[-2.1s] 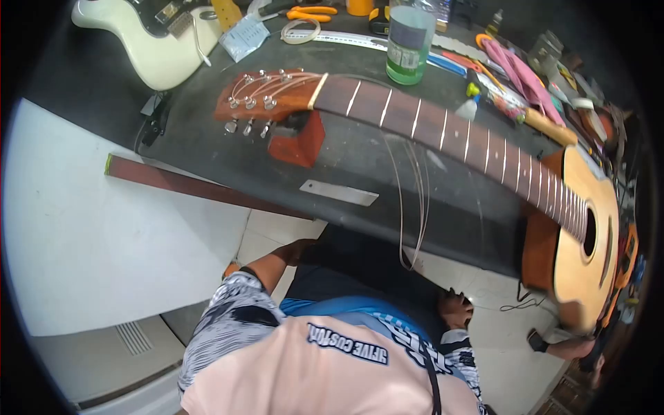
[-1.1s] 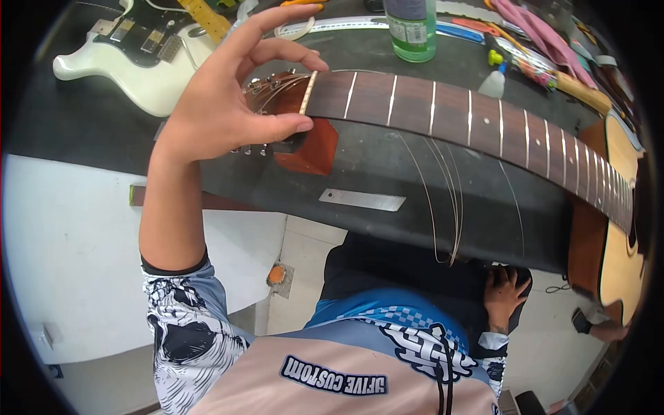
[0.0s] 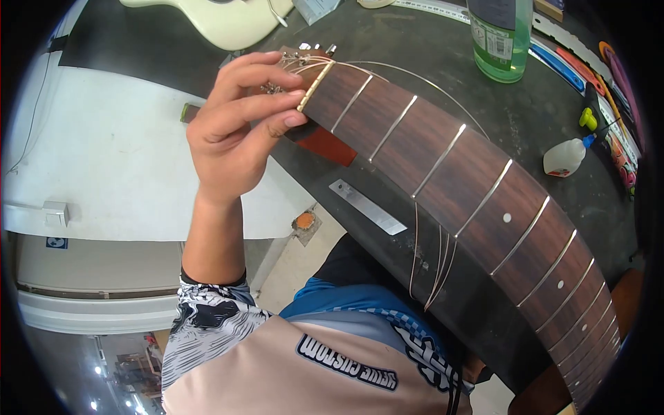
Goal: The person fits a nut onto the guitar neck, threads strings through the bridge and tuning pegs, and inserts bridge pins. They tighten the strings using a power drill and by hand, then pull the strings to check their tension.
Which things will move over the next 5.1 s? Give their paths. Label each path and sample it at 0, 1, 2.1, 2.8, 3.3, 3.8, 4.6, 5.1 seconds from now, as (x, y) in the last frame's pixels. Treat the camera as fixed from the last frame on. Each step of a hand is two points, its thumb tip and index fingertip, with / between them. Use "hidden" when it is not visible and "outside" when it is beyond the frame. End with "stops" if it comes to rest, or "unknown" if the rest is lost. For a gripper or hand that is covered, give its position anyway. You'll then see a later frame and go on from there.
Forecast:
bronze guitar string: (446, 254) (446, 254) (446, 254) (456, 270) (465, 268) (466, 273) (496, 286) (601, 286)
left hand: (303, 121)/(298, 97) (303, 123)/(297, 94) (284, 112)/(272, 73) (273, 129)/(275, 116) (294, 110)/(290, 101) (307, 105)/(290, 94) (592, 100)/(479, 24) unknown

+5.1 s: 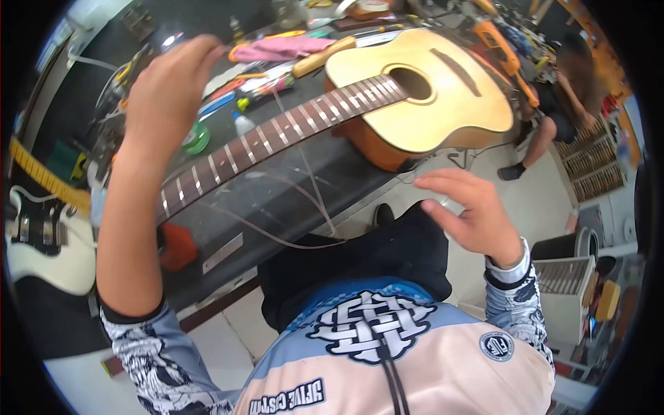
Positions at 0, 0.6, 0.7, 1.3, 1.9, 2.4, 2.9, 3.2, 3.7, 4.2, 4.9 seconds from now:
bronze guitar string: (285, 114) (276, 96) (273, 100) (304, 124) (304, 135) (302, 132) (296, 121) (281, 102) (118, 135) (217, 127) (325, 133)
left hand: (216, 52)/(215, 40) (200, 29)/(190, 35) (190, 44)/(183, 48) (307, 228)/(299, 208) (326, 208)/(316, 193) (315, 210)/(317, 200) (316, 212)/(322, 199) (326, 212)/(325, 193) (143, 236)/(124, 223) unknown
right hand: (429, 205)/(420, 185) (278, 98)/(284, 88) (273, 107)/(286, 99) (279, 98)/(281, 91) (276, 88)/(278, 90) (272, 90)/(275, 91) (267, 93)/(271, 90) (264, 68)/(262, 68) (260, 5)/(255, 1) unknown

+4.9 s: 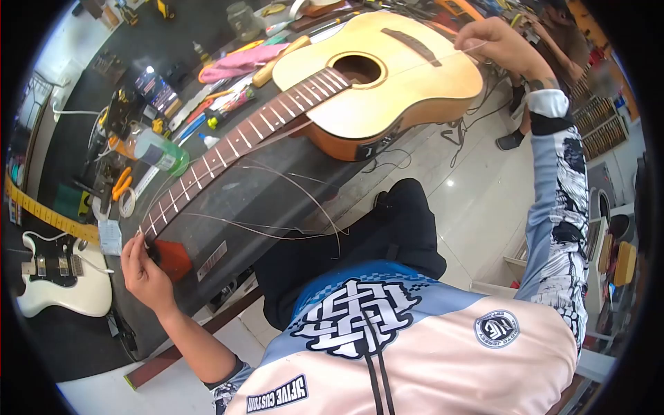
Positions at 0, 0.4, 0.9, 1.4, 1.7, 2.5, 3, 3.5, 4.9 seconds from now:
bronze guitar string: (306, 123) (293, 122) (255, 144) (325, 97) (330, 136) (369, 13) (342, 42) (340, 80) (338, 54)
white bridge saddle: hidden hidden hidden (338, 28) (338, 28) (338, 28) (338, 28) (338, 28) outside
left hand: (140, 246)/(140, 233) (119, 265)/(103, 252) (133, 271)/(127, 262) (142, 262)/(139, 259) (138, 225)/(125, 214) (454, 20)/(446, 11) (445, 24)/(435, 9) (449, 28)/(437, 14) (451, 23)/(446, 11)
right hand: (465, 47)/(463, 48) (473, 24)/(470, 35) (490, 19)/(479, 19) (477, 5)/(485, 28) (483, 11)/(491, 35) (462, 14)/(469, 31) outside (304, 19)/(291, 16) outside

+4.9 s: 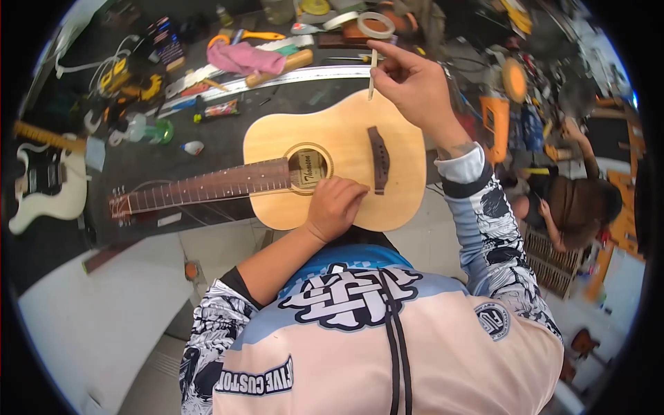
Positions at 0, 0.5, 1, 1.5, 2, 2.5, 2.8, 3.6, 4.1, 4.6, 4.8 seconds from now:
bronze guitar string: (254, 195) (266, 197) (280, 189) (279, 189) (277, 188) (266, 191) (262, 194) (245, 195) (242, 198) (244, 195) (258, 188)
white bridge saddle: (372, 75) (437, 152) (387, 160) (379, 157) stops
black bridge pin: hidden hidden hidden hidden hidden hidden hidden hidden (265, 103) (373, 115) (420, 126)
right hand: (373, 72)/(372, 42) (454, 163)/(448, 159) (390, 177)/(396, 178) (380, 174)/(387, 178) (379, 175)/(381, 163) (385, 170)/(381, 148) (381, 169)/(373, 149) (404, 142)/(402, 126) (269, 100)/(269, 96) (376, 87)/(377, 82) (424, 130)/(424, 125)

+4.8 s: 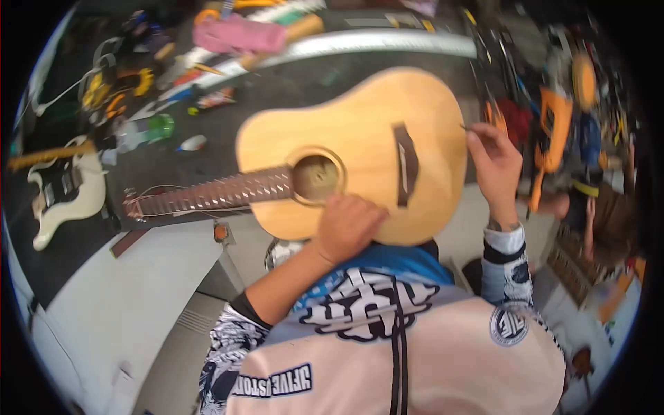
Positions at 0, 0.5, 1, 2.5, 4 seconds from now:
bronze guitar string: (254, 206) (267, 205) (265, 203) (263, 194) (264, 194)
black bridge pin: (464, 128) (452, 193) (421, 195) (406, 191) (407, 189)
left hand: (380, 216)/(382, 212) (393, 199)/(394, 195) (395, 196)/(394, 193) stops
right hand: (468, 134)/(469, 126) (454, 197)/(456, 188) (424, 195)/(427, 188) (413, 191)/(417, 188) (414, 187)/(419, 187)

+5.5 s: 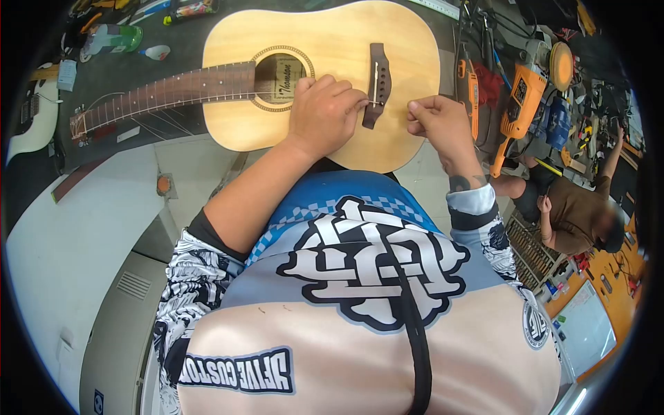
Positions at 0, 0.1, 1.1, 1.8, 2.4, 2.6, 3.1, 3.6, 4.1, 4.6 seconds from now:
bronze guitar string: (213, 99) (210, 97) (209, 99) (166, 112) stops
left hand: (361, 103)/(360, 103) (360, 103)/(358, 102) (135, 148)/(127, 137) (91, 192)/(89, 188) (105, 200)/(103, 197) (103, 198)/(101, 195) (102, 189)/(100, 185) (101, 171)/(101, 168) (103, 165)/(104, 162) (109, 181)/(110, 179)
right hand: (407, 103)/(407, 108) (412, 107)/(412, 110) (322, 85)/(329, 88) outside unknown

